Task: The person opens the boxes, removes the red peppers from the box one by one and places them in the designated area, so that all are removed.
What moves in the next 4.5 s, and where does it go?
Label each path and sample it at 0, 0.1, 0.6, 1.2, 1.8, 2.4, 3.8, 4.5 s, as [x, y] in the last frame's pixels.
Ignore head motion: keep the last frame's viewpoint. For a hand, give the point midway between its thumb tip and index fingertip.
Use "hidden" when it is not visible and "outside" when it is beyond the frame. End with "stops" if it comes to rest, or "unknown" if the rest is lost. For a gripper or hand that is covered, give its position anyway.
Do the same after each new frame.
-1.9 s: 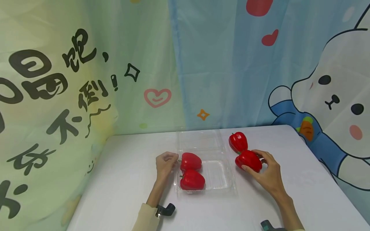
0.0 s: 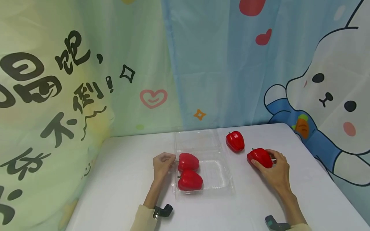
red bell pepper: [260, 158] [260, 157] [260, 154] [259, 149] [258, 145] [256, 140] stops
right hand: [262, 154] [263, 153] [264, 151] [262, 146] [262, 142] [260, 137] stops

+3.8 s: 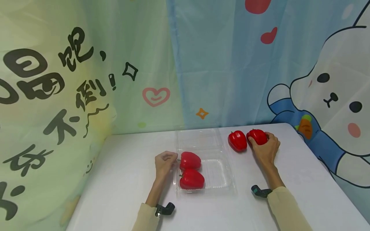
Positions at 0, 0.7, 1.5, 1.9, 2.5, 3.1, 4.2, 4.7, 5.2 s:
right hand: [261, 135] [261, 135] [263, 135] [264, 132] [245, 134] [230, 146] [205, 165] [200, 171] [198, 175]

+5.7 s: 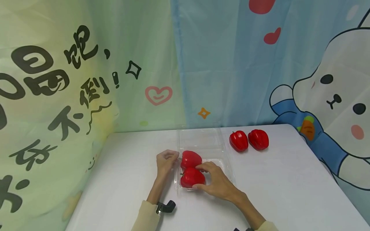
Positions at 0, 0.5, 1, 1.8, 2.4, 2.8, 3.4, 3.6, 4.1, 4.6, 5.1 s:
red bell pepper: [193, 178] [193, 178] [193, 178] [195, 177] [195, 176] [196, 176] [199, 173] [202, 171] [211, 165] [220, 159] [229, 156]
right hand: [198, 176] [199, 176] [198, 175] [198, 174] [198, 173] [199, 172] [203, 170] [205, 168] [215, 162] [224, 157] [235, 153]

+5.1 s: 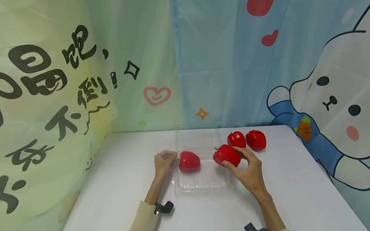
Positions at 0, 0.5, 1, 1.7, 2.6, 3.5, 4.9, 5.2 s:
red bell pepper: [227, 157] [232, 156] [234, 156] [239, 157] [245, 161] stops
right hand: [232, 154] [238, 154] [240, 154] [244, 154] [249, 157] [251, 161] [218, 154] [207, 157]

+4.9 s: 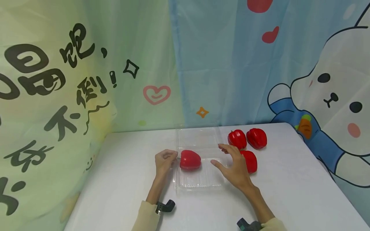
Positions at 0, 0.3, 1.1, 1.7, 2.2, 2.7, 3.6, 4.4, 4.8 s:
red bell pepper: [190, 160] [190, 160] [190, 160] [192, 162] [193, 162] [195, 158] [206, 152] [234, 147] [247, 144]
right hand: [219, 153] [207, 156] [199, 160] [201, 161] [201, 161] [203, 159] [215, 154] [243, 148] [256, 147]

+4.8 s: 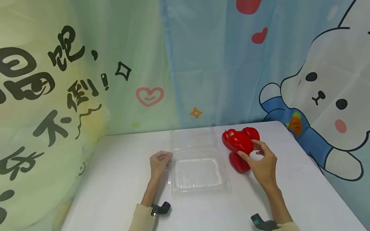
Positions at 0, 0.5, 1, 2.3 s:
red bell pepper: [241, 143] [251, 145] [257, 148] [264, 159]
right hand: [249, 145] [258, 146] [265, 150] [272, 160]

